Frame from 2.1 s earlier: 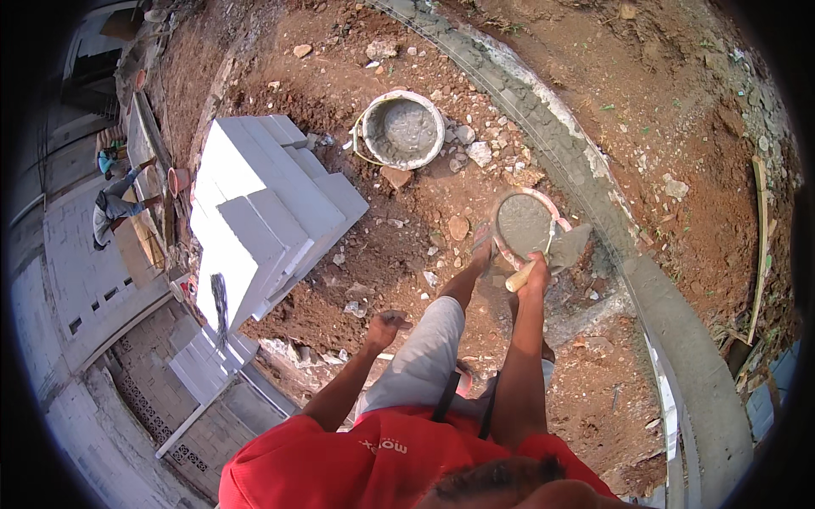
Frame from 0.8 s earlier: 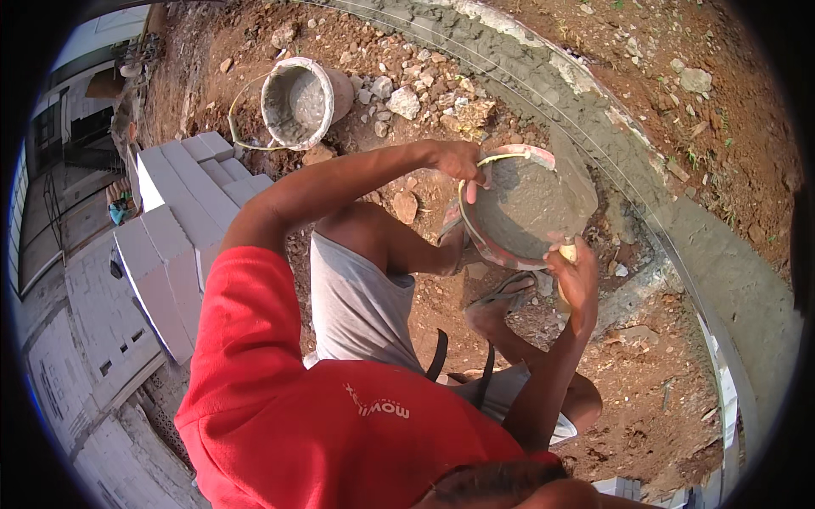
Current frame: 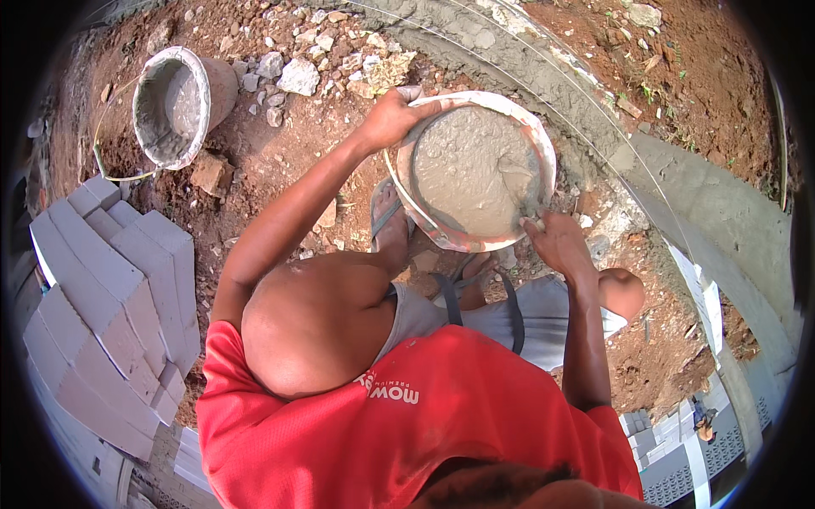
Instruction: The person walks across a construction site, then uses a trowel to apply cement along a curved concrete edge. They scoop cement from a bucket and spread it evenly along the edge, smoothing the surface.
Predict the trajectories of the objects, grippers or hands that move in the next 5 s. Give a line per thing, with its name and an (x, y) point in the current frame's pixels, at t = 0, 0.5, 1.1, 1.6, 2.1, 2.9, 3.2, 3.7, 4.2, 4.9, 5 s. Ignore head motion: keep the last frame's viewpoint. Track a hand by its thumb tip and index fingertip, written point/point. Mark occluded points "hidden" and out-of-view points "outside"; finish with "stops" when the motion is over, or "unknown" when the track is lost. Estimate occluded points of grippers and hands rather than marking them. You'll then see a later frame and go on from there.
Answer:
trowel with wooden handle: (528, 201) (483, 204) (537, 194) (605, 129) (586, 151) (529, 202) (492, 223) (492, 213) (534, 206) (621, 194) (603, 192)
pink bucket full of cement: (474, 171) (471, 171) (467, 170) (468, 169) (469, 168) (491, 184) (493, 187) (493, 187) (477, 172) (467, 168) (468, 170)
left hand: (449, 103)/(442, 107) (447, 105)/(436, 110) (434, 104)/(428, 110) (428, 101)/(425, 104) (431, 102)/(426, 104) (478, 122)/(472, 124) (487, 121)/(481, 123) (484, 125)/(482, 130) (443, 100)/(444, 101) (429, 97)/(429, 96) (431, 97)/(430, 94)
right hand: (528, 220)/(542, 223) (467, 229)/(473, 247) (553, 218)/(552, 236) (592, 155)/(609, 151) (586, 168)/(582, 182) (520, 240)/(531, 240) (510, 255)/(513, 266) (480, 239)/(484, 247) (554, 235)/(548, 244) (606, 216)/(606, 218) (596, 212)/(590, 215)

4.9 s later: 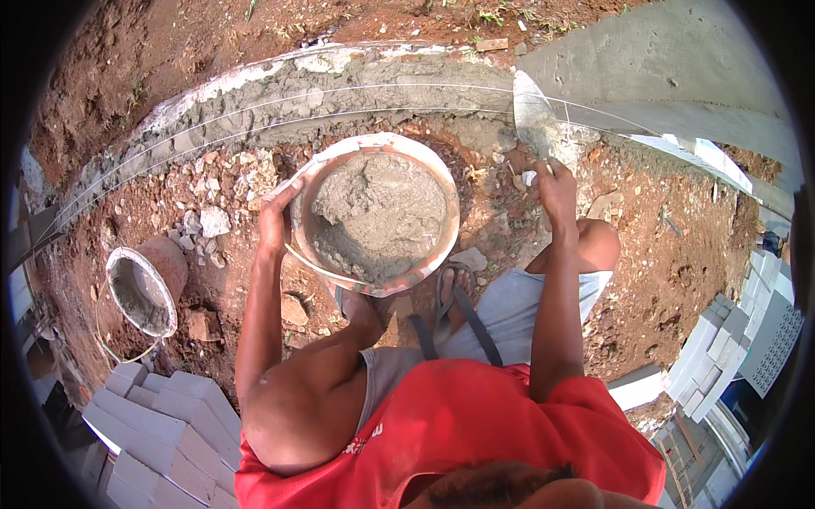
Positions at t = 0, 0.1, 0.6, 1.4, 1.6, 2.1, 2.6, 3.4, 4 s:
trowel with wooden handle: (540, 131) (521, 143) (523, 136) (498, 172) (440, 197) (453, 231) (412, 263) (387, 97) (440, 170)
pink bucket full of cement: (373, 214) (375, 214) (376, 211) (383, 216) (387, 218) (390, 226) (392, 224) (378, 213) (382, 216)
left hand: (299, 181)/(305, 176) (298, 181)/(305, 175) (299, 182)/(303, 178) (318, 179)/(327, 172) (339, 169)/(343, 163) (351, 186)/(358, 180) (357, 182)/(365, 176) (310, 184)/(321, 178) (321, 181)/(327, 168)
right hand: (538, 163)/(544, 163) (525, 166)/(526, 172) (525, 138)/(513, 152) (516, 210)/(523, 195) (441, 227)/(456, 215) (482, 259)/(492, 246) (418, 285)/(428, 295) (404, 106)/(412, 91) (456, 191)/(466, 179)

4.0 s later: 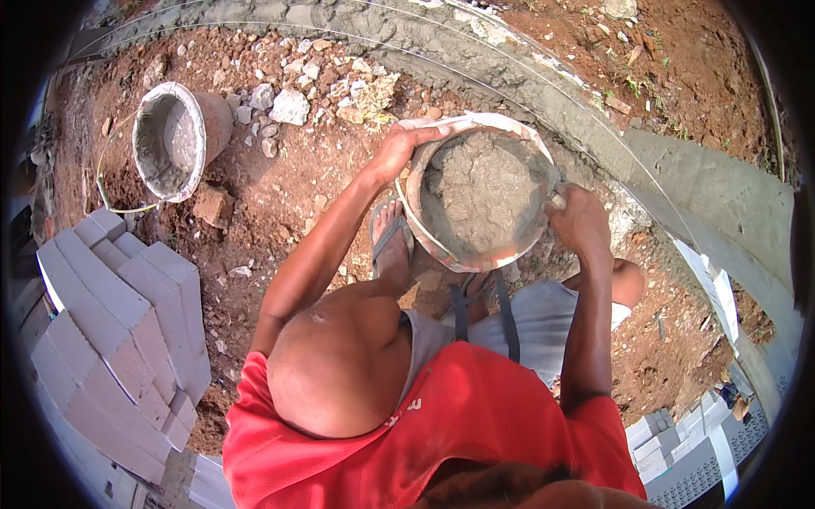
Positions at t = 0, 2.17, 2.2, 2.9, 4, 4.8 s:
trowel with wooden handle: (548, 182) (495, 71) (494, 65) (515, 85) (603, 167) (491, 65)
left hand: (443, 130)/(446, 120) (439, 132)/(445, 131) (439, 131)/(446, 130) (431, 129)/(435, 124) stops
right hand: (554, 207)/(563, 201) (518, 94)/(520, 86) (514, 88)/(518, 76) (530, 101)/(538, 121) (610, 182)/(601, 196) (504, 80)/(516, 88)

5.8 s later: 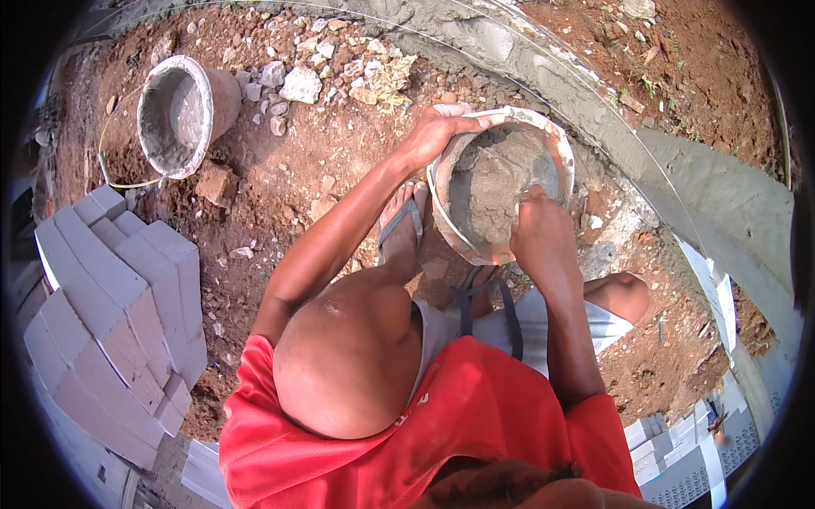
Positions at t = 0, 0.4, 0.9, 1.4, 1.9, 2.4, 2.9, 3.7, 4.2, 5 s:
trowel with wooden handle: (537, 178) (538, 224) (528, 232) (499, 236) (515, 158) (446, 18) (453, 27) (538, 55) (478, 21) (471, 16)
pink bucket full of cement: (502, 186) (510, 193) (505, 193) (515, 198) (487, 180) stops
left hand: (483, 125)/(484, 126) (500, 137)/(497, 137) (496, 136)/(493, 143) (511, 144)/(511, 147) (452, 116)/(459, 113) (458, 113)/(467, 109) stops
right hand: (517, 225)/(527, 212) (525, 255)/(538, 245) (553, 270)/(558, 260) (506, 256)/(502, 271) (548, 191)/(540, 208) (456, 32)/(474, 21) (473, 45)/(487, 60) (554, 74)/(564, 66) (498, 42)/(506, 27) (482, 43)/(490, 31)

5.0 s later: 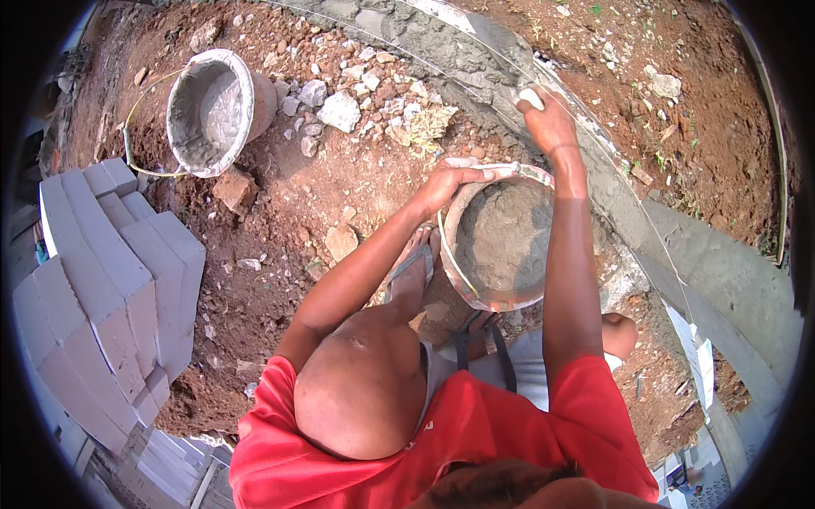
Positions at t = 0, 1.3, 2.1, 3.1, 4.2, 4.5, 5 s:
trowel with wooden handle: (516, 80) (618, 225) (600, 221) (509, 96) (502, 94) (476, 79) (492, 85)
pink bucket full of cement: (507, 235) (490, 226) (489, 221) (500, 235) stops
left hand: (490, 176)/(491, 171) (457, 153)/(464, 152) (458, 152)/(466, 154) (475, 173)/(475, 170) (487, 177)/(486, 181) stops
right hand: (522, 110)/(530, 96) (601, 260)/(604, 254) (581, 248)/(588, 242) (529, 122)/(540, 120) (514, 108)/(525, 121) (492, 86)/(510, 82) (519, 107)/(527, 95)

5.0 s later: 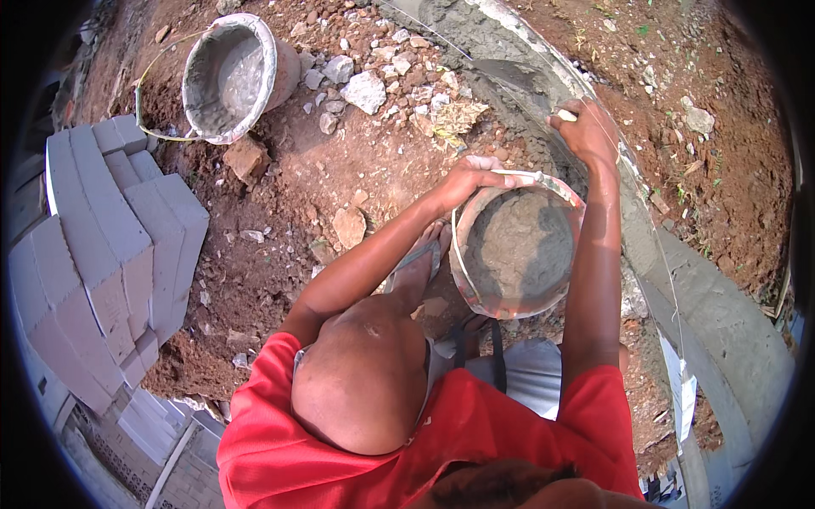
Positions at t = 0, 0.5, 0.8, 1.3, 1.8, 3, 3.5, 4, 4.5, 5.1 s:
trowel with wooden handle: (528, 89) (528, 79) (566, 95) (526, 83) (517, 59) (615, 210) (635, 236) (635, 225) (607, 260) (594, 238)
left hand: (512, 181)/(511, 184) (510, 183)/(511, 183) (511, 180)/(505, 183) (511, 182)/(512, 177) (511, 182)/(507, 184) (499, 174)/(497, 169) stops
right hand: (553, 117)/(563, 106) (541, 99)/(558, 100) (568, 121)/(578, 133) (531, 103)/(547, 115) (523, 76)/(538, 76) (618, 239)/(613, 256) (630, 267)/(630, 267) (633, 245)/(646, 236) (598, 287)/(600, 283) (597, 263)/(606, 261)

